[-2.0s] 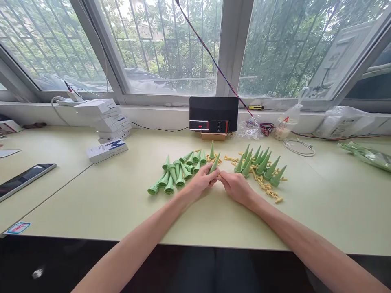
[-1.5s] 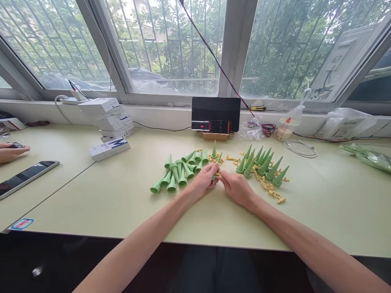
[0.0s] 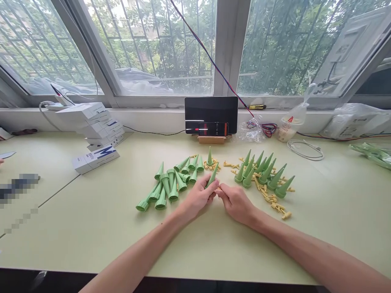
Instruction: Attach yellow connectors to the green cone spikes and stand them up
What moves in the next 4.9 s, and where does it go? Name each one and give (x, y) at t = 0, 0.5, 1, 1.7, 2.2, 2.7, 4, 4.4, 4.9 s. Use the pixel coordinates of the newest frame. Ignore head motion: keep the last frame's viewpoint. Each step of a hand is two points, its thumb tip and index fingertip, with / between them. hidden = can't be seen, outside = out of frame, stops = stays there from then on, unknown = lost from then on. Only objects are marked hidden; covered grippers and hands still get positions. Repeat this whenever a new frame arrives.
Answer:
green cone spike: (213, 177) (216, 183) (216, 181) (215, 178) (216, 175) (217, 174) (210, 177) (212, 179) (222, 182)
small yellow connector: (217, 190) (213, 191) (212, 189) (217, 187) (218, 189) (218, 187) (209, 180) (213, 183) hidden
left hand: (221, 181)/(217, 187) (214, 176)/(216, 189) (213, 174)/(213, 187) (217, 181)/(213, 189) (219, 180)/(214, 189) (219, 178)/(217, 188) (209, 173)/(216, 174) (211, 173)/(217, 176) (223, 186)/(225, 186)
right hand: (218, 190)/(221, 200) (215, 195)/(220, 207) (213, 193)/(216, 203) (216, 190)/(223, 197) (219, 188)/(227, 198) (220, 187)/(225, 199) (225, 183)/(222, 198) (226, 182)/(222, 198) (229, 177)/(226, 181)

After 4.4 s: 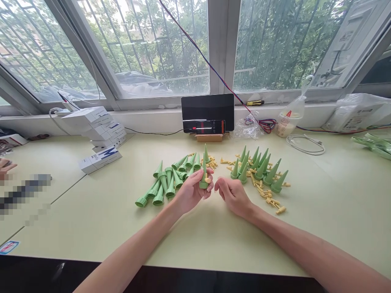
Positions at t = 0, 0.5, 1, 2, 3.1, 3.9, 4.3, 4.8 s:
green cone spike: (204, 176) (214, 179) (211, 184) (218, 184) (219, 168) (219, 168) (220, 164) (221, 159)
left hand: (206, 170)/(212, 173) (218, 183)/(220, 182) (219, 186)/(221, 181) (221, 188)/(218, 179) (215, 183)/(221, 183) (211, 172)/(216, 169) (223, 158)/(220, 163) (223, 165)/(221, 165)
right hand: (220, 179)/(218, 194) (224, 174)/(222, 178) (222, 176)/(222, 180) (227, 171)/(226, 173) (233, 163)/(232, 158) (213, 191)/(217, 199) (209, 197)/(214, 203) (209, 197)/(216, 203)

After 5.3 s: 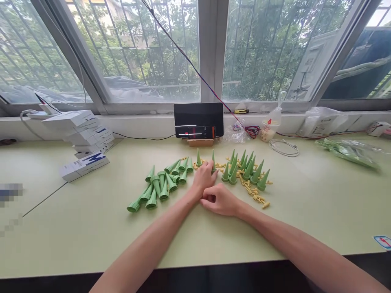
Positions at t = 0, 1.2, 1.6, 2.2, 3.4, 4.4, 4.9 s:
green cone spike: (213, 163) (222, 164) stops
left hand: (216, 171)/(214, 171) (219, 175)/(220, 168) (218, 175)/(221, 169) (217, 174)/(223, 170) (203, 177)/(206, 172) (205, 178)/(206, 172) (206, 178)/(206, 177)

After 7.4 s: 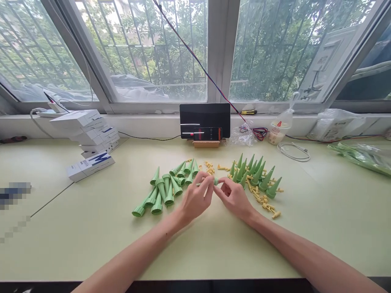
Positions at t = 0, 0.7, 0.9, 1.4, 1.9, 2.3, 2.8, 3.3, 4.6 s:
green cone spike: (213, 181) (211, 180) (210, 179) (203, 173) (205, 175) (208, 177) (212, 178) stops
left hand: (213, 184)/(217, 181) (215, 184)/(212, 191) (215, 184)/(209, 191) (207, 177)/(200, 186) (210, 178)/(201, 187) (213, 179)/(204, 187) (215, 183)/(205, 189) stops
right hand: (215, 188)/(216, 188) (213, 194)/(215, 197) (212, 195)/(214, 199) (215, 194)/(216, 199) (244, 170)/(248, 181) (261, 194)/(253, 187) (250, 193)/(243, 180) (247, 193)/(242, 179) (228, 216)/(218, 202)

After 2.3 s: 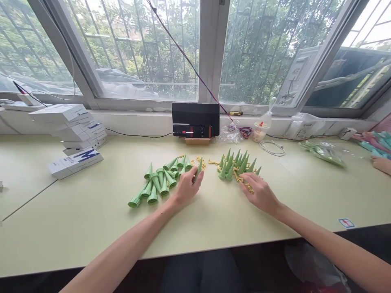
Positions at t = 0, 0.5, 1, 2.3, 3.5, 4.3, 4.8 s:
pile of yellow connectors: (249, 187) (243, 185) hidden hidden (206, 181) (208, 184) (208, 184)
left hand: (203, 172)/(195, 180) (205, 175)/(195, 181) (206, 177)/(197, 184) (206, 176)/(198, 183) (199, 173)/(192, 182) (197, 168)/(198, 176) (192, 164)/(197, 171)
right hand: (243, 183)/(238, 178) (235, 183)/(229, 173) (233, 184)/(229, 173) (217, 203)/(208, 192) (204, 174)/(201, 169) (214, 170)/(211, 170) (213, 173)/(208, 173)

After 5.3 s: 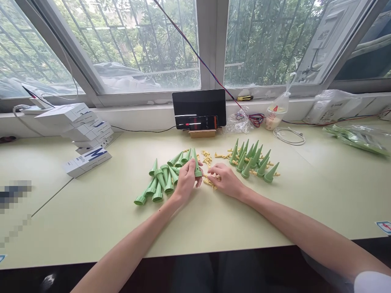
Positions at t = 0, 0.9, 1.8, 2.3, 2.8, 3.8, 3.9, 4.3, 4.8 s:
green cone spike: (197, 165) (200, 168) (201, 166) (202, 165) (203, 165) stops
left hand: (194, 159)/(202, 166) (199, 160)/(204, 169) (201, 161)/(205, 167) (205, 163)/(205, 168) (206, 163)/(206, 168) (206, 165)/(206, 163) stops
right hand: (208, 176)/(207, 176) (211, 175)/(208, 172) (214, 169)/(216, 171) (214, 169)/(212, 169) (213, 169)/(210, 171) (210, 170)/(210, 174) (210, 170)/(210, 173) (210, 171)/(210, 175) (212, 171)/(213, 176)

